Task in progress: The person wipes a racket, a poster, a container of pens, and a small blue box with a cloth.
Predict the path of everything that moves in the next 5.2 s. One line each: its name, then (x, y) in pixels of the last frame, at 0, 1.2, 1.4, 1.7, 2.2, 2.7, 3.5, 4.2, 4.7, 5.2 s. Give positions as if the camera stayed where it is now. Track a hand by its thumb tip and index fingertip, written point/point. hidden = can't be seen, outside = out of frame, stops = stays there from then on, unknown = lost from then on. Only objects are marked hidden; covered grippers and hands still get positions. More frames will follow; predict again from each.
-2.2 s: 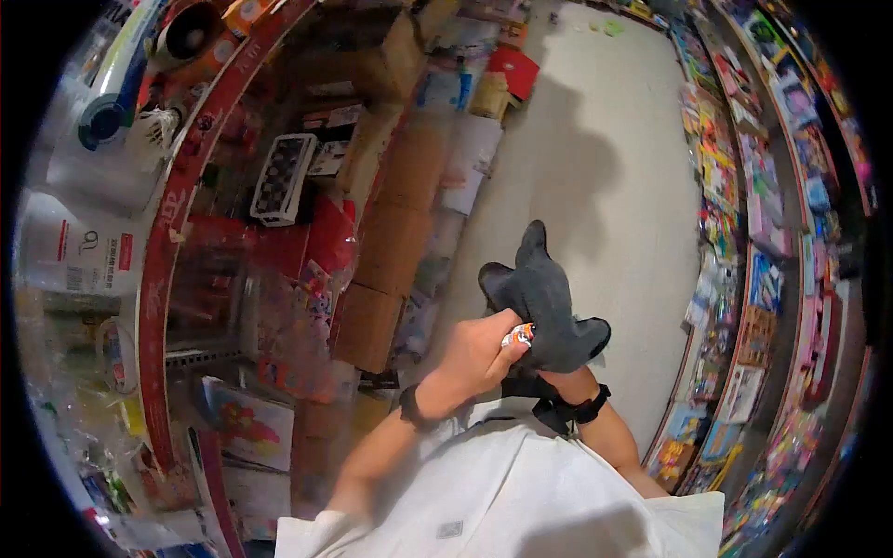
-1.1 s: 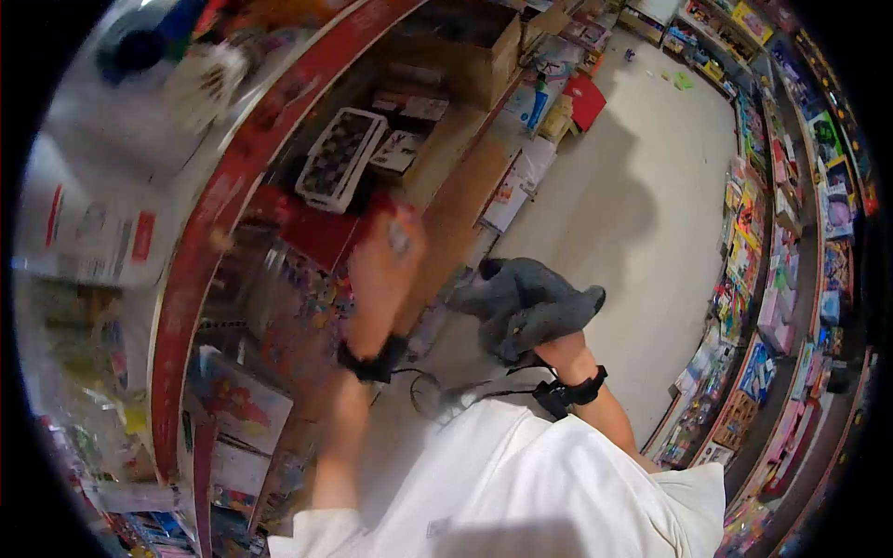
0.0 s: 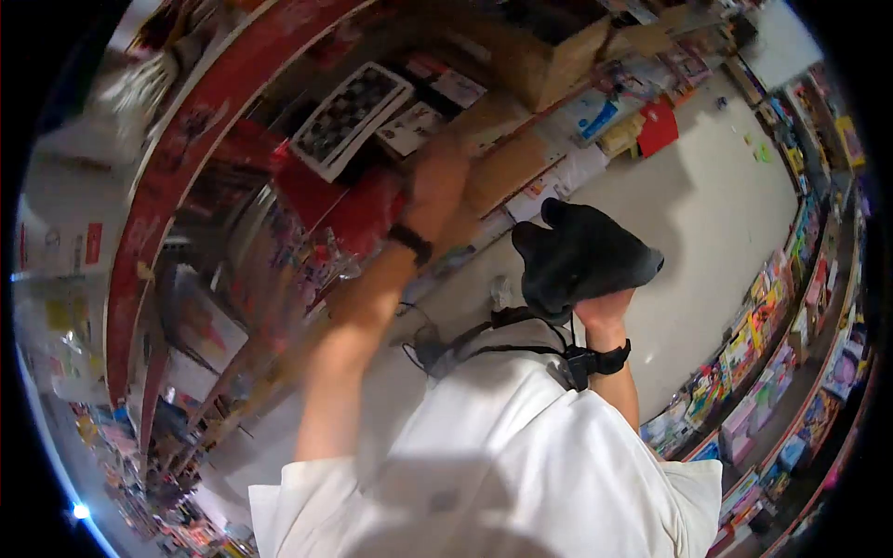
dark gray and yellow cloth: (579, 258) (413, 324) (391, 309) (364, 302) (365, 312) (437, 312) (564, 269) (377, 301) (358, 286) (367, 273)
small silver-rimmed racket: hidden (306, 280) (274, 335) (263, 353) (235, 385) (265, 341) (402, 120) hidden hidden hidden
orange and purple cartoon poster: (286, 265) (286, 265) (286, 265) (286, 265) (286, 265) (286, 265) (286, 265) (286, 265) (269, 266) (238, 307)
left hand: (452, 151)/(450, 137) (314, 276)/(295, 262) (299, 333)/(272, 339) (267, 334)/(250, 338) (243, 390)/(232, 378) (220, 380)/(217, 335) (400, 100)/(418, 100) (265, 336)/(257, 327) (265, 343)/(252, 327) (205, 385)/(197, 370)
right hand: (637, 252)/(593, 221) (413, 320)/(393, 294) (387, 283)/(367, 286) (355, 273)/(341, 271) (361, 270)/(337, 277) (436, 309)/(411, 272) (569, 252)/(560, 240) (372, 289)/(373, 278) (359, 266)/(352, 258) (369, 245)/(357, 242)

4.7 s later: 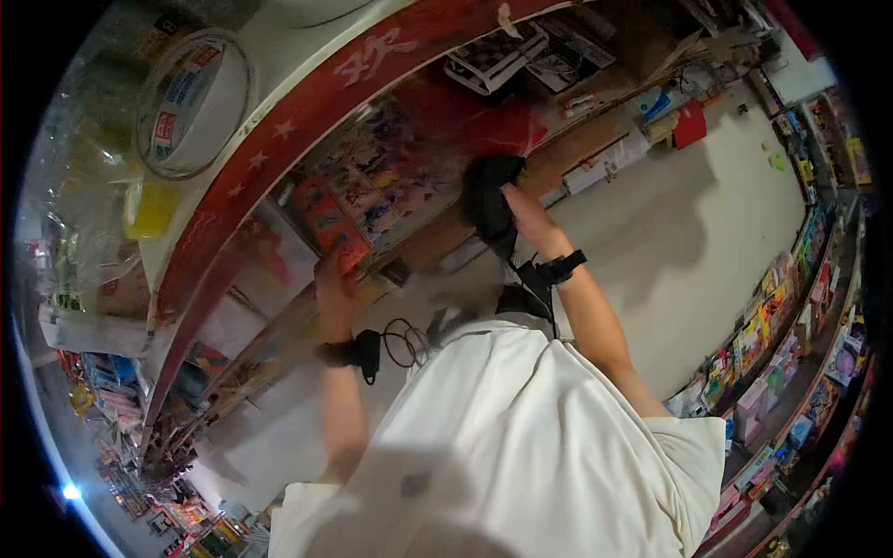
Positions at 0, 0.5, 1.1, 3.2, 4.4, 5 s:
dark gray and yellow cloth: (490, 198) (508, 183) (521, 188) (452, 457) (399, 397) (367, 345)
orange and purple cartoon poster: (366, 184) (354, 203) (373, 254) (403, 351) (391, 340) (406, 358)
left hand: (352, 263)/(339, 243) (295, 289)/(279, 275) (347, 344)/(326, 327) (385, 425)/(384, 417) (353, 290)/(356, 280) (338, 315)/(342, 310)
right hand: (499, 177)/(485, 173) (519, 156)/(499, 156) (535, 157)/(521, 150) (485, 516)/(499, 496) (364, 387)/(383, 378) (329, 343)/(346, 333)

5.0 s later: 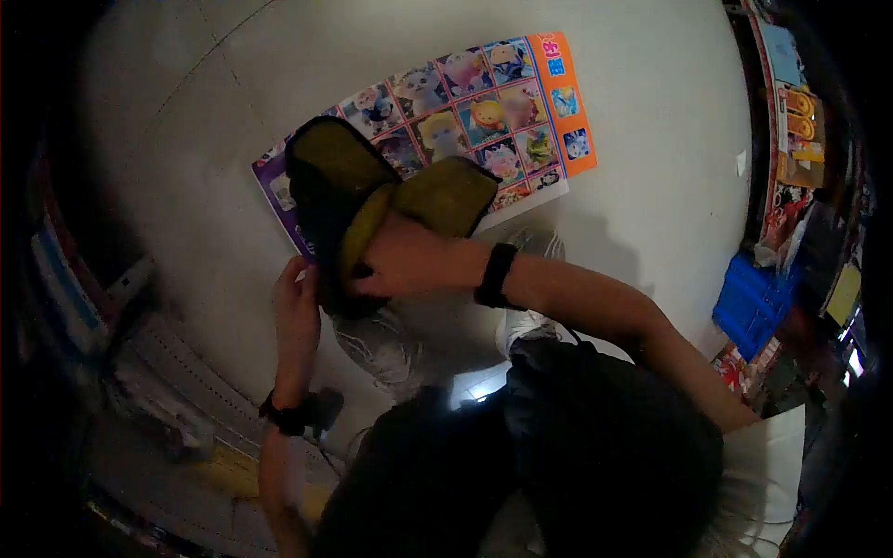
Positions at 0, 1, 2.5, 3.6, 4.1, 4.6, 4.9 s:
dark gray and yellow cloth: (366, 202) (474, 139) (479, 171) (599, 153) (460, 155) (448, 133) (428, 149)
orange and purple cartoon poster: (430, 133) (408, 164) (303, 232) (333, 123) (379, 122) (390, 116) (396, 117)
left hand: (310, 256)/(313, 246) (314, 252)/(306, 236) (143, 207)/(129, 198) (213, 252)/(230, 258) (357, 263)/(355, 220) (384, 243)/(369, 185) (387, 247)/(366, 189)
right hand: (350, 284)/(337, 245) (446, 200)/(455, 182) (456, 210)/(459, 170) (599, 168)/(604, 131) (450, 211)/(450, 165) (394, 182)/(395, 133) (405, 216)/(376, 179)

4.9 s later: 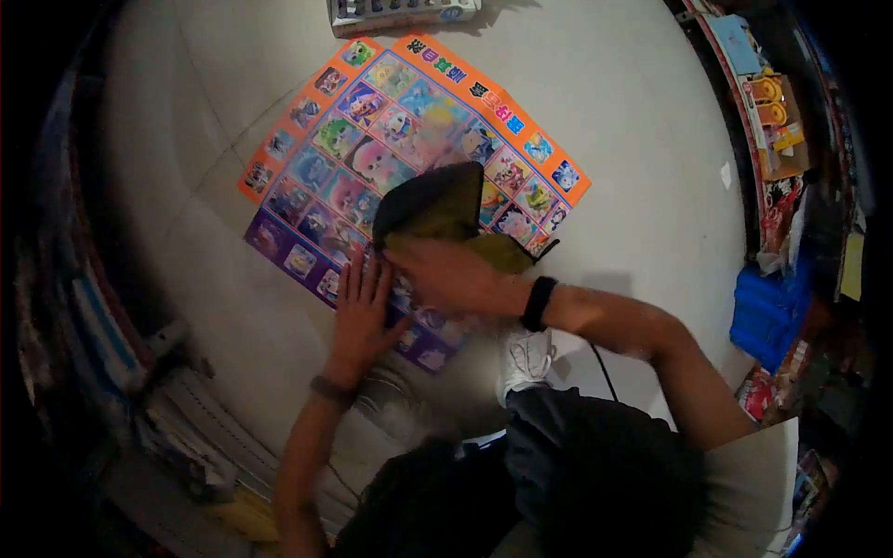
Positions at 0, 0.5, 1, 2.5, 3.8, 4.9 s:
dark gray and yellow cloth: (440, 216) (512, 139) (438, 236) (481, 189) (415, 264) (382, 274)
orange and purple cartoon poster: (407, 188) (407, 195) (414, 185) (418, 190) (361, 201) hidden
left hand: (409, 312)/(385, 257) (421, 313)/(390, 253) (401, 320)/(376, 257) (399, 326)/(378, 261) (299, 369)/(306, 338) unknown
right hand: (424, 281)/(394, 247) (486, 170)/(481, 134) (464, 285)/(426, 272) (488, 254)/(468, 211) (452, 297)/(417, 283) (406, 311)/(375, 286)

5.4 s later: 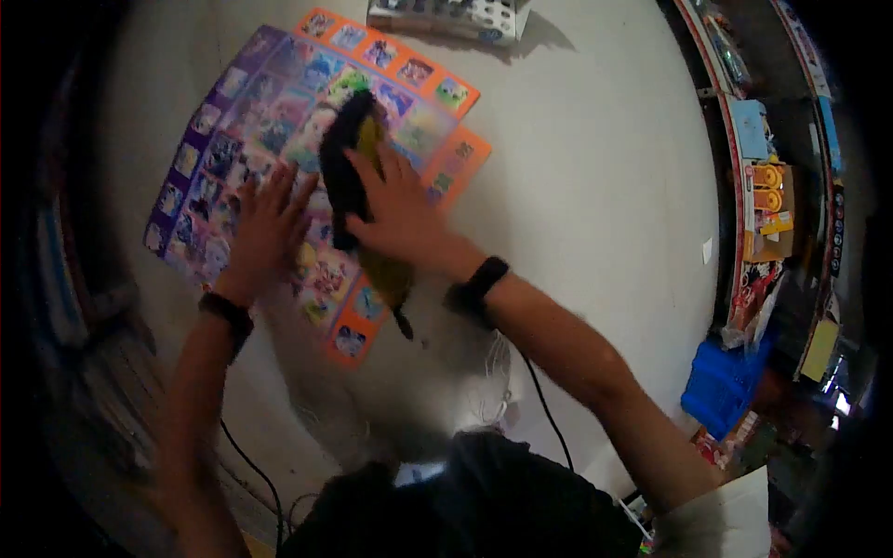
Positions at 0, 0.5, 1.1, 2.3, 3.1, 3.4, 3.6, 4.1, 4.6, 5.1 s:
dark gray and yellow cloth: (360, 181) (358, 191) (339, 151) (339, 261) (281, 314) (365, 197) (371, 189) (371, 191) (369, 224) (372, 316)
orange and purple cartoon poster: (310, 174) (315, 165) (301, 172) (287, 192) (287, 199) (303, 223) (295, 222) (303, 222) (310, 231) (282, 252)
left hand: (299, 214)/(310, 174) (308, 213)/(314, 171) (310, 218)/(310, 178) (216, 315)/(225, 304) (254, 309)/(260, 306) (290, 319)/(295, 323) (287, 322)/(287, 322) (296, 323)/(284, 327) (302, 332)/(293, 331) (290, 340)/(280, 344)
right hand: (351, 219)/(349, 156) (379, 240)/(362, 184) (340, 210)/(337, 151) (381, 316)/(347, 275) (316, 327)/(268, 306) (396, 232)/(366, 193) (392, 234)/(371, 182) (401, 230)/(371, 187) (406, 247)/(372, 233) (343, 356)/(344, 326)

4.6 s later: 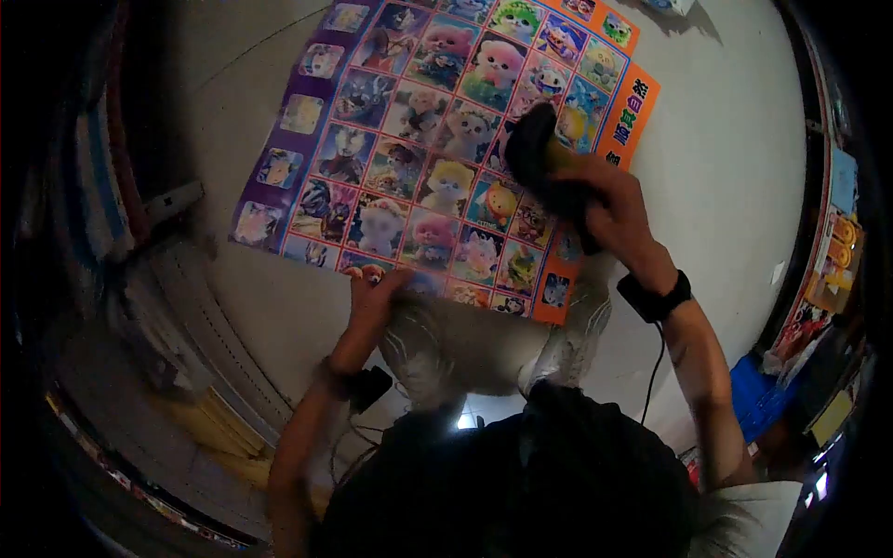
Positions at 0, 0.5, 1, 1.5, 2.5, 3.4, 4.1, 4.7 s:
dark gray and yellow cloth: (551, 160) (519, 271) (502, 271) (604, 245) (456, 291) (430, 261) (459, 274) (310, 288)
orange and purple cartoon poster: (446, 146) (408, 167) (429, 138) (416, 186) (356, 251) (370, 238) (345, 289) (323, 313)
left hand: (400, 271)/(384, 267) (389, 282)/(369, 284) (348, 232)/(372, 228) (301, 254)/(303, 216) (349, 352)/(340, 283) (326, 392)/(286, 349) (258, 376)/(256, 366) (273, 350)/(276, 343)
right hand: (588, 201)/(557, 173) (467, 313)/(477, 277) (503, 311)/(510, 285) (555, 214)/(549, 197) (411, 292)/(425, 259) (400, 287)/(407, 257) (436, 256)/(453, 226) (283, 292)/(269, 250)

